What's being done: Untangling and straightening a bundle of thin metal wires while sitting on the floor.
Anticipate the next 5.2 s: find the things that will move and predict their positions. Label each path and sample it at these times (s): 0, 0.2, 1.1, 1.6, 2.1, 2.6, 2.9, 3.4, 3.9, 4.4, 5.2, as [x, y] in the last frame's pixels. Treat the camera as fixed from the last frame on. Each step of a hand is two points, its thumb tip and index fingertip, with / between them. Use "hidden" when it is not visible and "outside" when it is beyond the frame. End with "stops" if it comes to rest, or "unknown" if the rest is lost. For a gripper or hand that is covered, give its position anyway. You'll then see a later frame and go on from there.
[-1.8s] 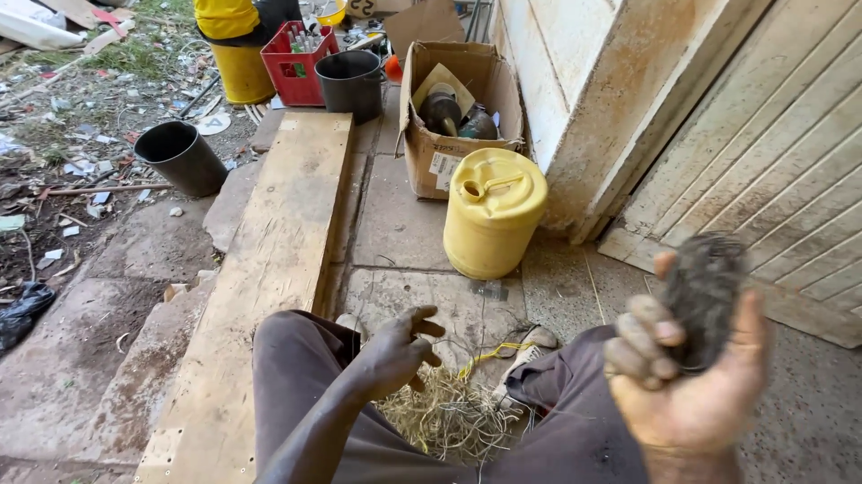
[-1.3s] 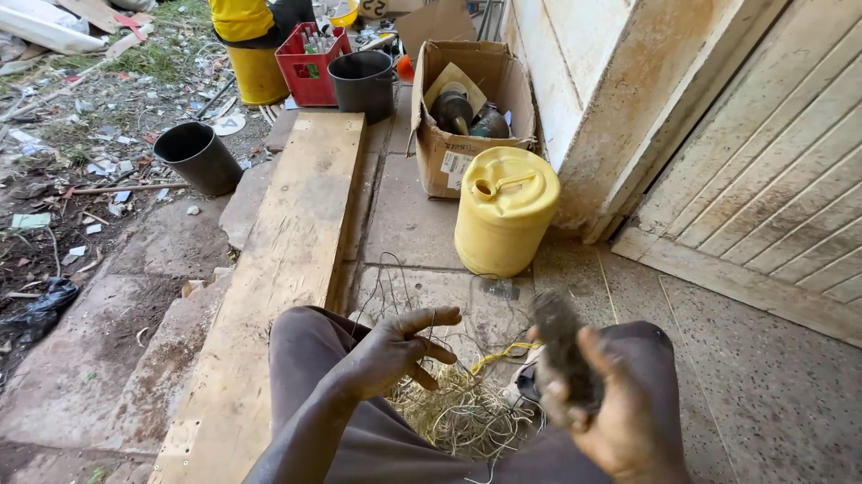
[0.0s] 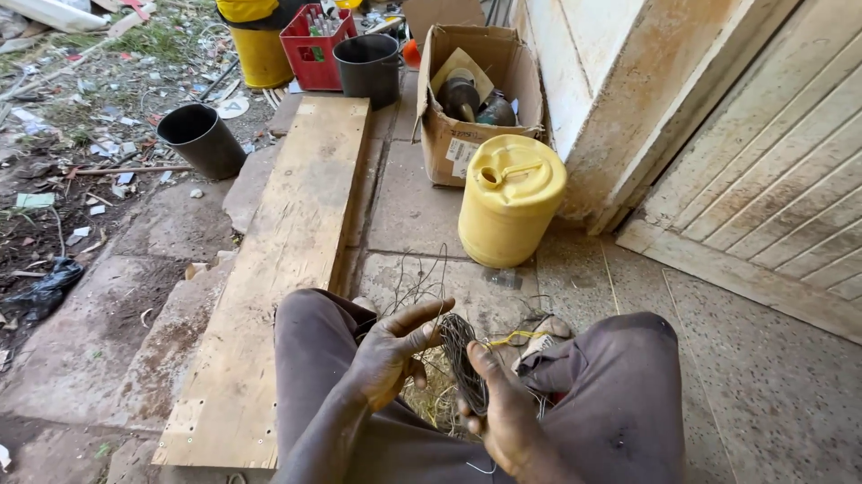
coiled bundle of dark wire: [465, 363] [463, 363] [395, 325] [227, 346] outside [182, 364] [243, 337] [314, 313] [389, 403] [330, 394] [294, 339]
loose tangled dark wire strand: [420, 289] [418, 289] [439, 290] [488, 291] [434, 305] [431, 298] [429, 324] [525, 296] [449, 312] [449, 318] [464, 328]
left hand: [435, 333]/[446, 303] [431, 334]/[440, 303] [404, 329]/[396, 305] [215, 338]/[218, 248] outside [159, 375]/[73, 265] [222, 339]/[247, 279] [348, 325]/[326, 285] [400, 447]/[403, 366] [351, 399]/[354, 345] [269, 319]/[286, 288]
right hand: [482, 351]/[463, 360] [478, 347]/[460, 351] [459, 337]/[457, 315] [574, 297]/[573, 282] [561, 277]/[570, 268] [351, 404]/[349, 386] [372, 413]/[364, 398] [459, 367]/[463, 359] [433, 340]/[430, 335] [383, 364]/[363, 382] [351, 408]/[373, 454]

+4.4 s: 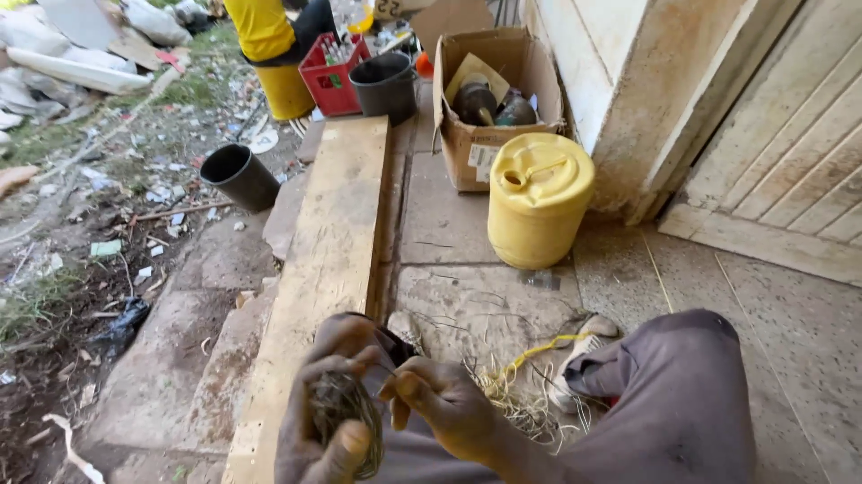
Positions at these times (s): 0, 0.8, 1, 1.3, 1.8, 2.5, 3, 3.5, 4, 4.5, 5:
coiled bundle of dark wire: [345, 419] [312, 365] [299, 346] [382, 369] [436, 477] [408, 442] [361, 369] [335, 346] [282, 372] [258, 368] [159, 343]
loose tangled dark wire strand: [465, 329] [484, 337] [488, 330] [473, 315] [483, 295] [468, 295] [431, 283] [414, 256] [394, 272] [343, 261] [284, 266]
left hand: [364, 424]/[367, 367] [285, 348]/[302, 315] [302, 323]/[289, 310] [390, 386]/[398, 354] [438, 467]/[447, 439] [414, 444]/[427, 401] [355, 346]/[374, 324] [308, 319]/[322, 302] [256, 344]/[295, 318] [222, 347]/[255, 315] [113, 330]/[145, 285]
right hand: [402, 382]/[385, 400] [377, 426]/[404, 470] [390, 468]/[397, 456] [425, 439]/[421, 434] [452, 411]/[482, 383] [467, 414]/[455, 414] [539, 389]/[530, 379] [580, 333]/[562, 323] [540, 338]/[534, 325] [509, 296]/[479, 305] [539, 319]/[531, 303]

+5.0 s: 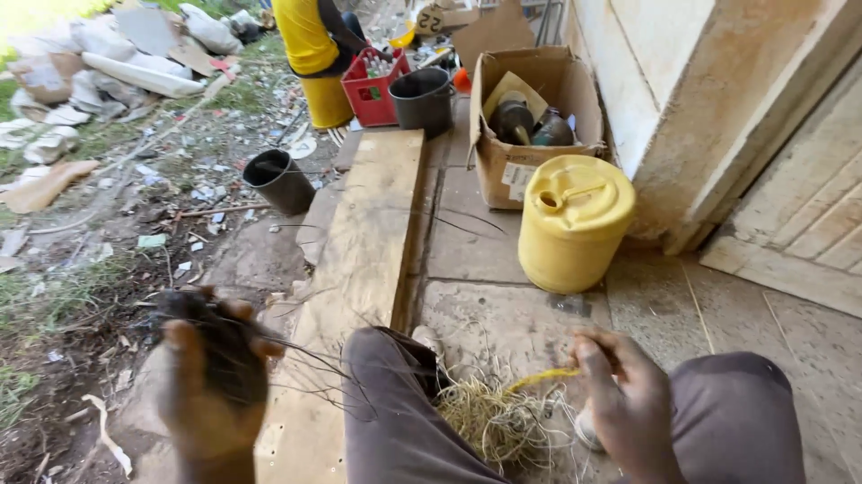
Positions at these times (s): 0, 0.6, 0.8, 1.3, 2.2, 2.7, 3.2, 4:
coiled bundle of dark wire: [218, 347] [426, 329] [449, 350] [438, 355] [411, 409] [421, 390] [265, 332] [396, 409]
loose tangled dark wire strand: [337, 282] [435, 251] [438, 260] [517, 289] [497, 338] [496, 334] [486, 352] [482, 354]
left hand: [182, 332]/[210, 290] [435, 306]/[438, 279] [446, 320]/[465, 307] [407, 318]/[448, 307] [397, 373]/[420, 366] [415, 347]/[431, 349] [215, 318]/[240, 305] [426, 415]/[427, 384]
right hand: [584, 359]/[575, 340] [512, 387]/[509, 356] [536, 356]/[533, 334] [527, 380]/[527, 368] [496, 440]/[497, 446] [516, 451]/[533, 447] [604, 393]/[596, 397] [463, 362]/[469, 374]

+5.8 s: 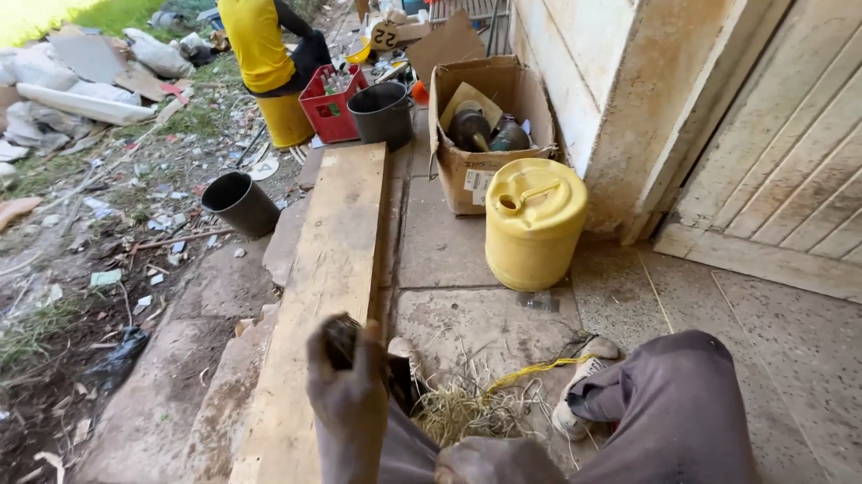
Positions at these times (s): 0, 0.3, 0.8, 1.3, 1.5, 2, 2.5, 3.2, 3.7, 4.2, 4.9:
coiled bundle of dark wire: [343, 346] [429, 419] [355, 381] [435, 445] [435, 462] [358, 427] [341, 421] [432, 426] [387, 457] [367, 450] [365, 416]
loose tangled dark wire strand: [478, 370] [495, 410] [494, 377] [495, 425] [491, 421] [471, 379] [477, 385] [473, 332] [465, 344] [464, 346] [476, 368]
left hand: [372, 336]/[355, 320] [409, 428]/[444, 393] [294, 359]/[337, 353] [450, 466]/[463, 421] outside/[452, 404] [327, 413]/[366, 360] [272, 404]/[338, 368] [428, 427]/[447, 419] [397, 465]/[398, 387] [357, 433]/[378, 365] [337, 364]/[353, 356]
right hand: [455, 475]/[445, 465] [457, 415]/[472, 407] outside [450, 437]/[456, 406] [458, 408]/[464, 397] [429, 416]/[426, 449] [418, 455]/[421, 479] [449, 432]/[459, 427] [440, 415]/[428, 438] [426, 438]/[418, 425] outside/[409, 481]

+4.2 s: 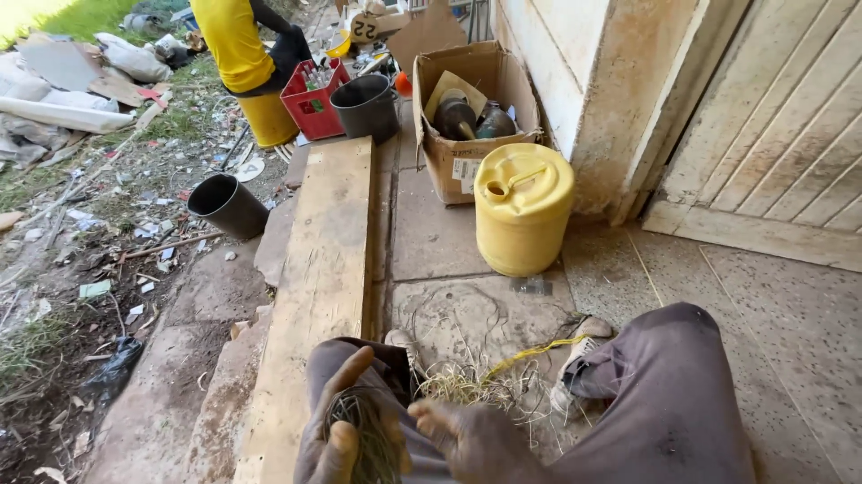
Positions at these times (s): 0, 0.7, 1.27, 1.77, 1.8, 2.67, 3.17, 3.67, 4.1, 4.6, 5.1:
coiled bundle of dark wire: [364, 433] [362, 401] [305, 369] [419, 442] [422, 437] hidden hidden [233, 468] [300, 448] [309, 393] [337, 387]
loose tangled dark wire strand: [458, 329] [471, 351] [455, 360] [439, 317] [434, 318] [478, 354] [472, 314] [390, 369] [456, 356] [462, 370] [463, 337]
left hand: [352, 416]/[372, 351] [331, 351]/[347, 342] [253, 336]/[266, 329] [433, 457]/[444, 411] [445, 462]/[444, 412] unknown
right hand: [423, 420]/[415, 408] [417, 469]/[409, 462] [460, 472]/[454, 460] [422, 407]/[434, 391] [423, 404]/[435, 389] [497, 309]/[496, 310] [597, 261]/[597, 265] [411, 350]/[392, 333] [402, 417]/[437, 441] [447, 440]/[446, 461] [414, 462]/[413, 472]

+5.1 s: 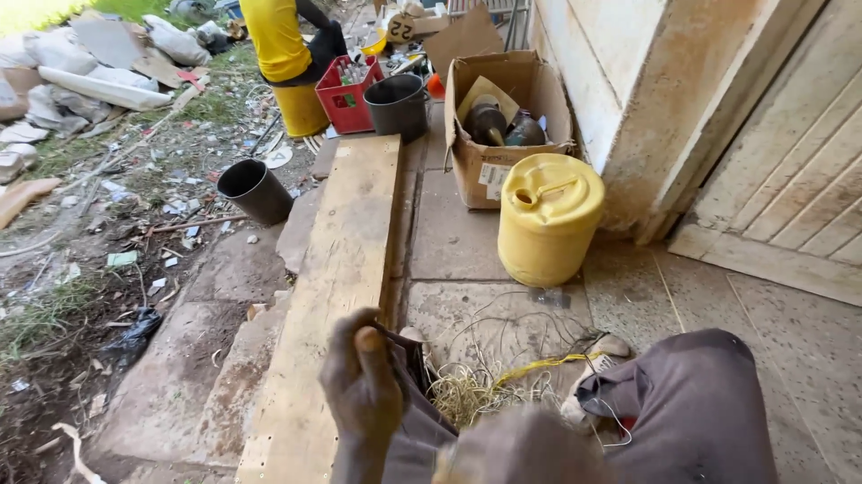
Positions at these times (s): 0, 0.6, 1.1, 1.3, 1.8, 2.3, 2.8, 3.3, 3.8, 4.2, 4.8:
coiled bundle of dark wire: [384, 370] [432, 438] [430, 415] [427, 421] [433, 410] [370, 425] [432, 473] outside outside outside [374, 449]
loose tangled dark wire strand: [512, 336] [503, 291] [520, 310] [528, 324] [539, 320] [486, 308] [515, 332] [448, 402] [424, 391] [442, 349] [487, 305]
left hand: [366, 331]/[382, 312] [466, 453]/[451, 409] [407, 374]/[403, 356] [414, 369]/[389, 321] [399, 342]/[411, 337] [340, 369]/[352, 369] [433, 436]/[436, 435] outside [311, 483]/[320, 481] [307, 472]/[310, 474] [362, 382]/[370, 379]
right hand: [454, 452]/[452, 461] [464, 391]/[476, 373] [437, 373]/[440, 375] [448, 386]/[444, 376] [475, 395]/[458, 350] [549, 367]/[532, 360] [615, 307]/[596, 309] [497, 418]/[491, 410] [448, 400]/[436, 385] [453, 357]/[447, 349] [505, 278]/[507, 265]

